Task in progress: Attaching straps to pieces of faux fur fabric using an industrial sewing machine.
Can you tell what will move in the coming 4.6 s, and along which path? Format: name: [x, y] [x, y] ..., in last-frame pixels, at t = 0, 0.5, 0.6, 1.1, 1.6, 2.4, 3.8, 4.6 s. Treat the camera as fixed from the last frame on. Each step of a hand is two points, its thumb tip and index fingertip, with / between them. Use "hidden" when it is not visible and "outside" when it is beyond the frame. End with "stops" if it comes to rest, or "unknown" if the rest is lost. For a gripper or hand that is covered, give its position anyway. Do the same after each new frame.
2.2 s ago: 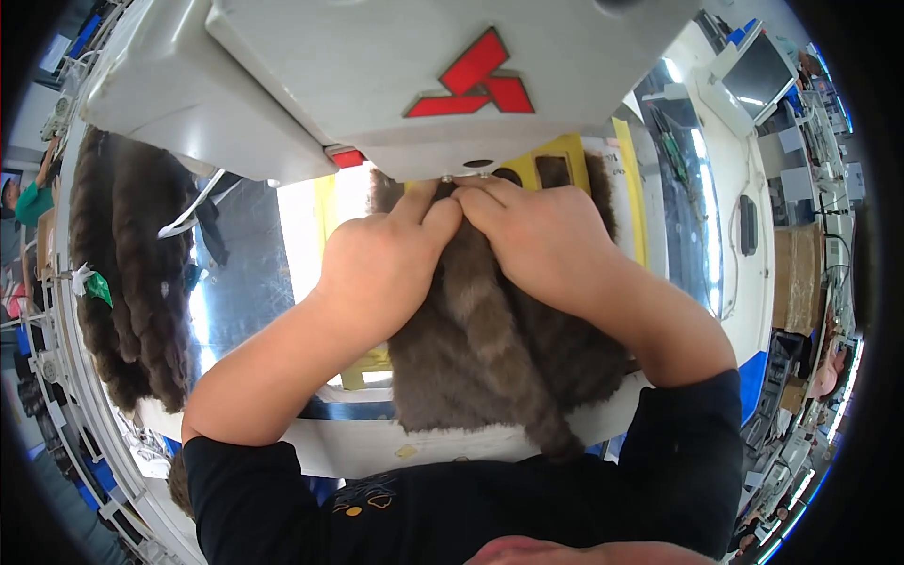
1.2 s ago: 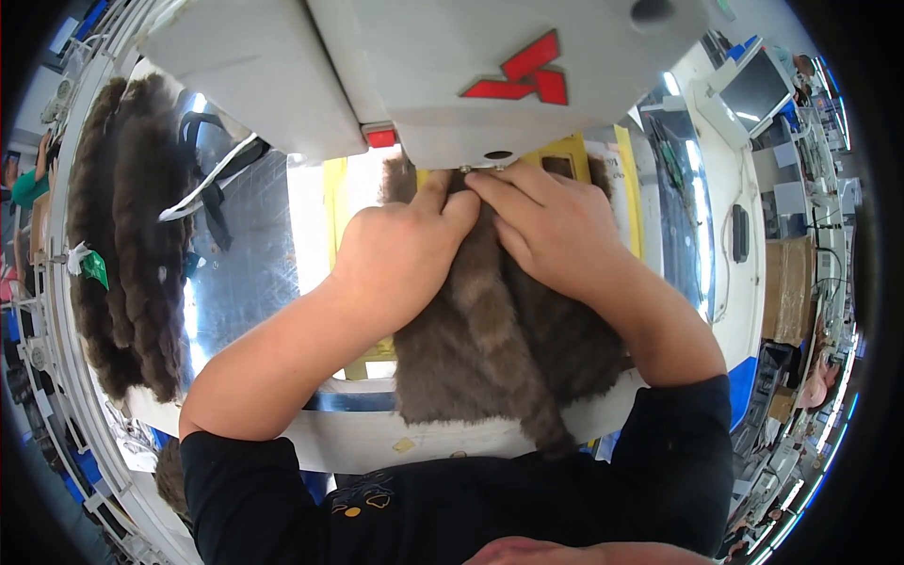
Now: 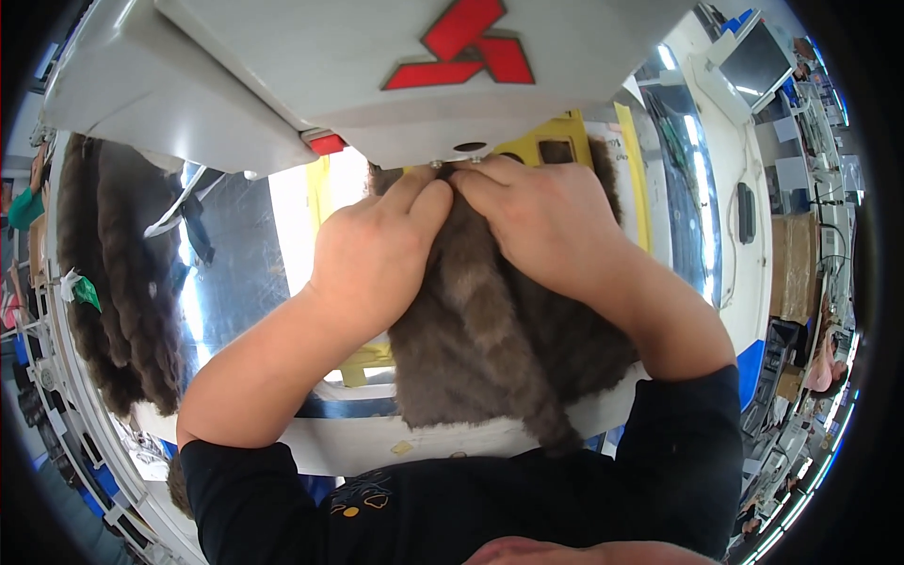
brown faux fur panel: [501, 297] [509, 293] [513, 293] [517, 292] [518, 286] [507, 263] [496, 274] [504, 294]
brown faux fur strap: [494, 319] [527, 318] [524, 318] [524, 322] [521, 319] [517, 308] [489, 317] [492, 332]
left hand: [420, 225]/[429, 198] [451, 279]/[484, 227] [452, 291]/[489, 233] [471, 311]/[495, 230] [477, 311]/[488, 223] [464, 278]/[468, 181] [429, 286]/[443, 179] [435, 316]/[452, 218]
right hand: [485, 202]/[474, 193] [504, 200]/[483, 184] [509, 200]/[481, 179] [520, 187]/[484, 172] [527, 166]/[485, 159] [512, 125]/[483, 117] [498, 199]/[464, 187] [511, 236]/[499, 235]

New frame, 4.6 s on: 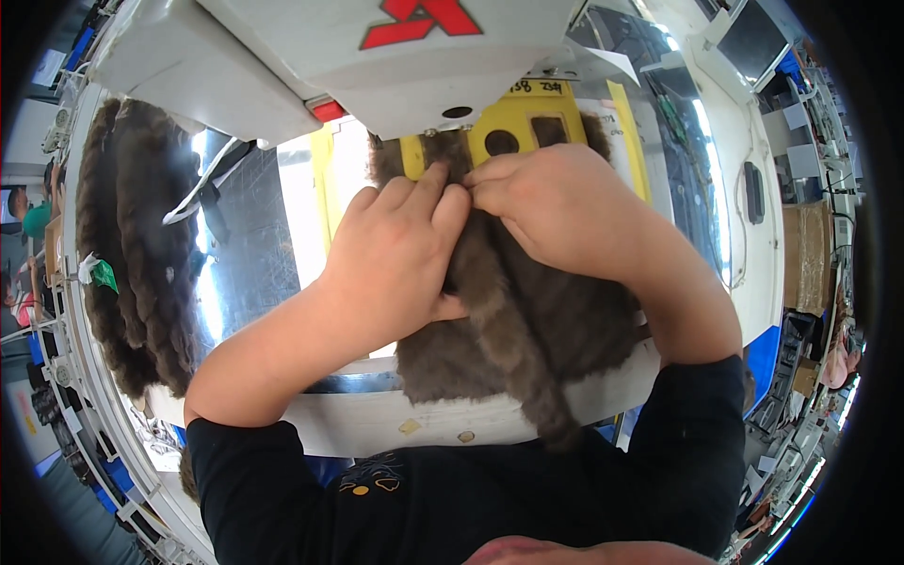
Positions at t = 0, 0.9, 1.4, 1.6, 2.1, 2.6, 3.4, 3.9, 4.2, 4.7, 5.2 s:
brown faux fur panel: [506, 268] [510, 262] [474, 257] [425, 263] [414, 271] stops
brown faux fur strap: [494, 305] [503, 325] [396, 395] [282, 394] [305, 435] [368, 412] [435, 399] [465, 320] [451, 327] [465, 327] [439, 326]
left hand: [440, 293]/[452, 193] [453, 324]/[501, 267] [426, 385]/[413, 369] [303, 464]/[256, 409] [353, 509]/[307, 500] [418, 518]/[410, 527] [483, 470]/[455, 410] [504, 334]/[495, 310] [470, 315]/[467, 305] [497, 352]/[460, 331] [449, 246]/[485, 210]
right hand: [510, 209]/[498, 210] [496, 195]/[472, 190] [470, 180]/[443, 174] [454, 199]/[429, 189] [443, 228]/[418, 212] [400, 488]/[439, 476] [550, 450]/[573, 416] [527, 351]/[549, 305] [485, 372]/[486, 319] [515, 364]/[523, 320] [471, 167]/[474, 146]

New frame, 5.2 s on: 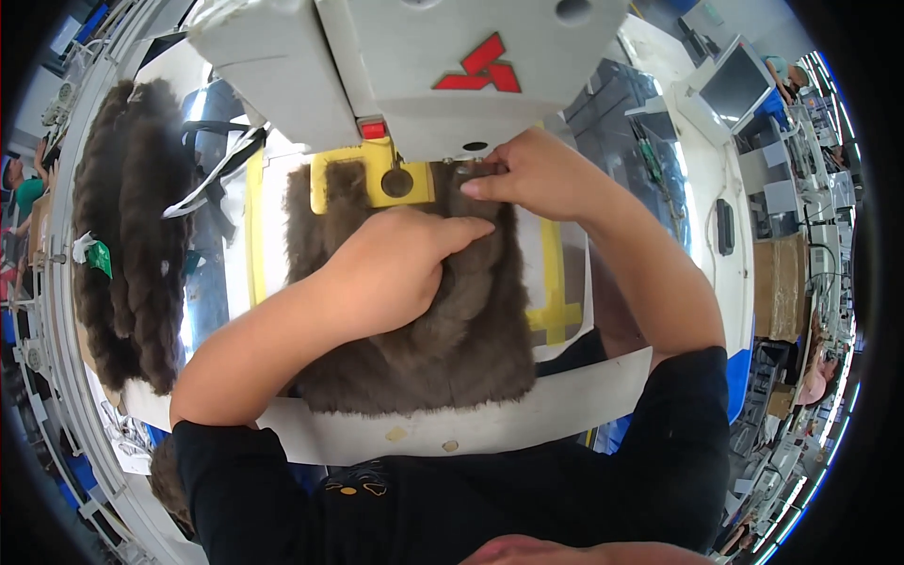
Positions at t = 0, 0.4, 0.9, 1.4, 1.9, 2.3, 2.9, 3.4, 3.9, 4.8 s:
brown faux fur panel: [410, 290] [410, 290] [409, 288] [410, 286] [409, 286] [411, 288] [411, 286] [417, 293] [428, 299] [436, 293]
brown faux fur strap: [431, 336] [420, 342] [422, 343] [426, 341] [423, 337] [422, 340] [429, 336] [430, 332] [391, 303] [407, 318]
left hand: [446, 262]/[480, 232] [422, 241]/[448, 208] [422, 222]/[444, 193] [430, 211]/[439, 190] [424, 213]/[437, 190] [424, 217]/[438, 193] [437, 211]/[437, 203] [428, 214]/[432, 205] [388, 182]/[408, 155] [411, 235]/[440, 199]
right hand: [469, 194]/[472, 175] [453, 181]/[454, 149] [456, 167]/[453, 141] [462, 157]/[458, 135] [497, 180]/[484, 163] [482, 222]/[464, 196] [479, 212]/[468, 191] [477, 210]/[469, 200] [457, 196]/[461, 194] [476, 194]/[469, 191]

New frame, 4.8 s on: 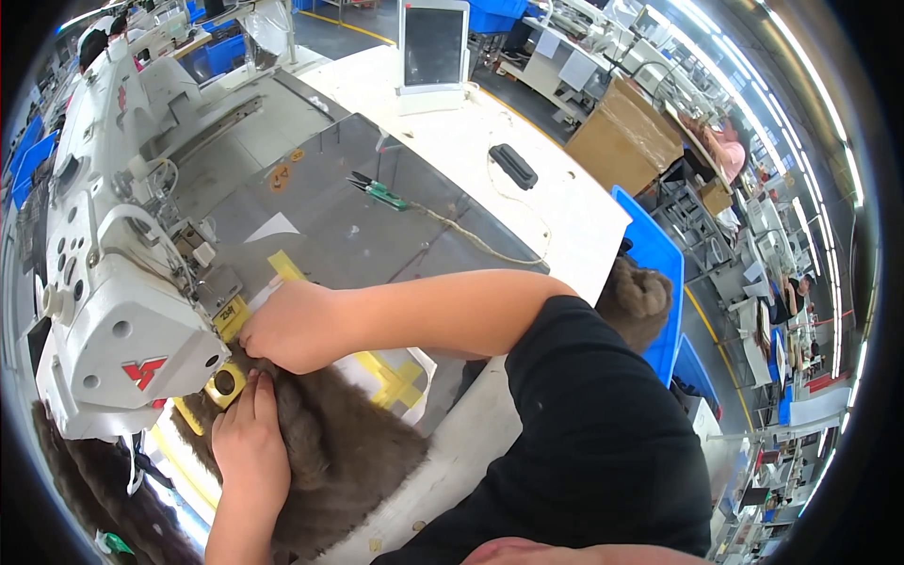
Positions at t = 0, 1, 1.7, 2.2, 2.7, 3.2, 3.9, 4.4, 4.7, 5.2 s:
brown faux fur panel: [314, 438] [294, 431] [273, 441] [279, 441] [284, 453] [292, 450] [297, 452] [314, 427] [344, 400] [382, 420]
brown faux fur strap: [308, 469] [293, 459] [299, 458] [299, 460] [313, 470] [321, 479] [315, 478] [315, 455] [342, 418] [383, 442]
left hand: [262, 417]/[259, 378] [246, 406]/[243, 369] [255, 407]/[248, 370] [251, 409]/[248, 376] [260, 420]/[255, 388] [275, 428]/[269, 397] [273, 447]/[263, 398] [324, 471]/[301, 465] [353, 432]/[333, 417] [375, 470]/[373, 460]
right hand: [281, 352]/[278, 351] [260, 323]/[250, 328] [293, 359]/[265, 363] [294, 359]/[265, 364] [296, 367]/[276, 374] [301, 377]/[292, 380] [298, 378]/[285, 383] [305, 360]/[294, 363] [356, 327]/[332, 293] [373, 356]/[363, 332]

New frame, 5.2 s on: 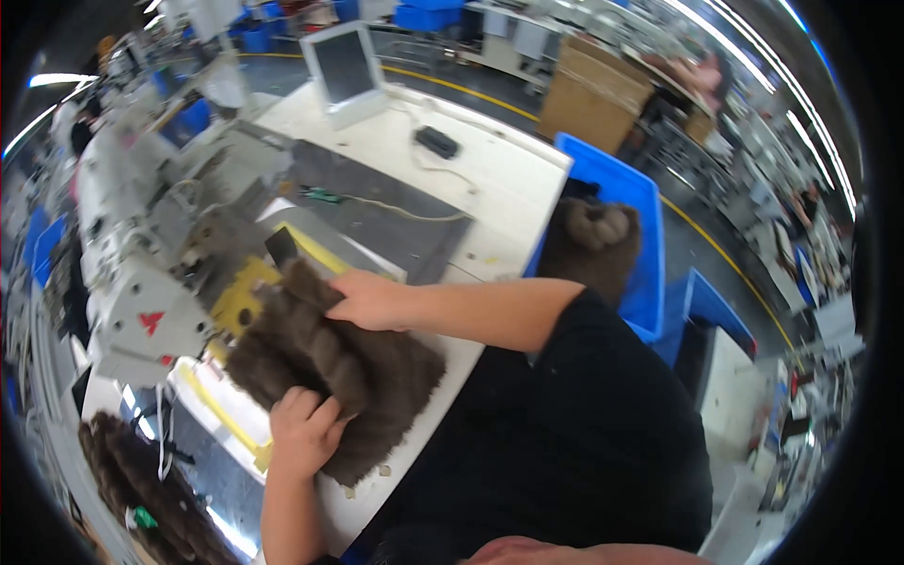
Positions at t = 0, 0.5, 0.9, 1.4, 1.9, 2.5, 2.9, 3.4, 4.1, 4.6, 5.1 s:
brown faux fur panel: [339, 370] [560, 199] [594, 251] [590, 246] stops
brown faux fur strap: [346, 393] [545, 234] hidden hidden hidden hidden hidden hidden hidden hidden hidden
brown faux fur panel with black tabs: hidden hidden hidden outside outside outside outside outside outside outside [334, 401]
left hand: [344, 420]/[336, 407] [349, 411]/[326, 377] [356, 404]/[338, 373] [336, 412]/[314, 398] outside outside outside outside outside outside [283, 468]/[250, 433]
right hand: [328, 318]/[324, 303] [598, 129]/[582, 103] [637, 206]/[646, 204] [575, 193]/[563, 187] [398, 263]/[386, 261] [395, 259]/[384, 253] [398, 258]/[386, 253] [406, 261]/[395, 257] [403, 271]/[392, 269] [349, 347]/[306, 315] [336, 399]/[303, 363]

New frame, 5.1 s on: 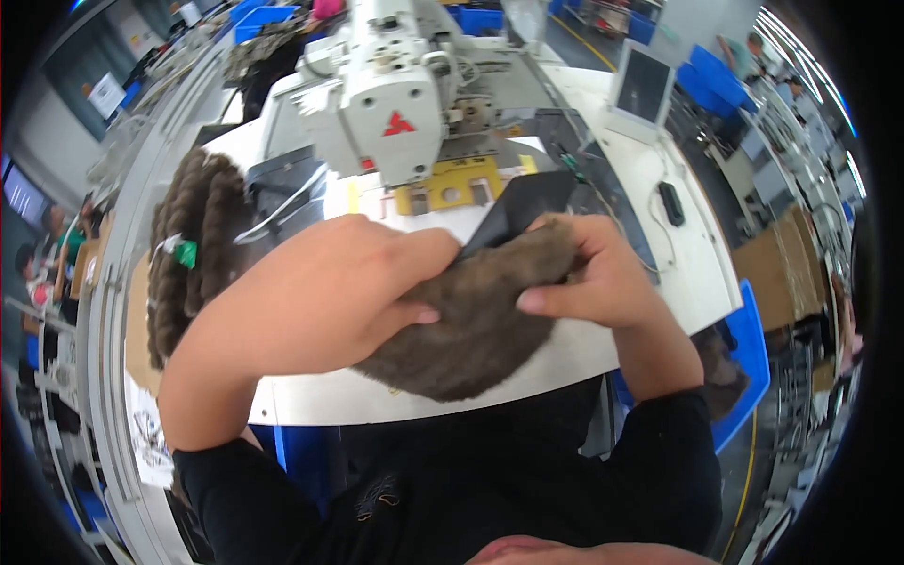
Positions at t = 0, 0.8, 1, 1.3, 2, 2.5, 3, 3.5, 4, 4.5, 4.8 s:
brown faux fur panel with black tabs: [466, 314] [478, 320] [460, 346] [457, 348] [467, 326] [459, 310] [469, 342] [484, 315] [482, 313] [477, 314] [476, 322]
left hand: [426, 326]/[430, 276] [376, 298]/[386, 244] [405, 291]/[411, 260] [403, 228]/[408, 218] [383, 194]/[379, 186] [383, 228]/[372, 215] [410, 271]/[396, 244] [407, 245]/[397, 237] [406, 248]/[401, 238] [399, 261]/[396, 246] [403, 273]/[404, 246]
right hand: [519, 312]/[520, 264] [530, 265]/[514, 244] [494, 277]/[484, 268] [470, 240]/[459, 228] [520, 182]/[536, 191] [520, 204]/[528, 197] [527, 268]/[528, 243] [536, 234]/[540, 224] [539, 231]/[542, 228] [523, 237]/[528, 224] [527, 253]/[527, 237]

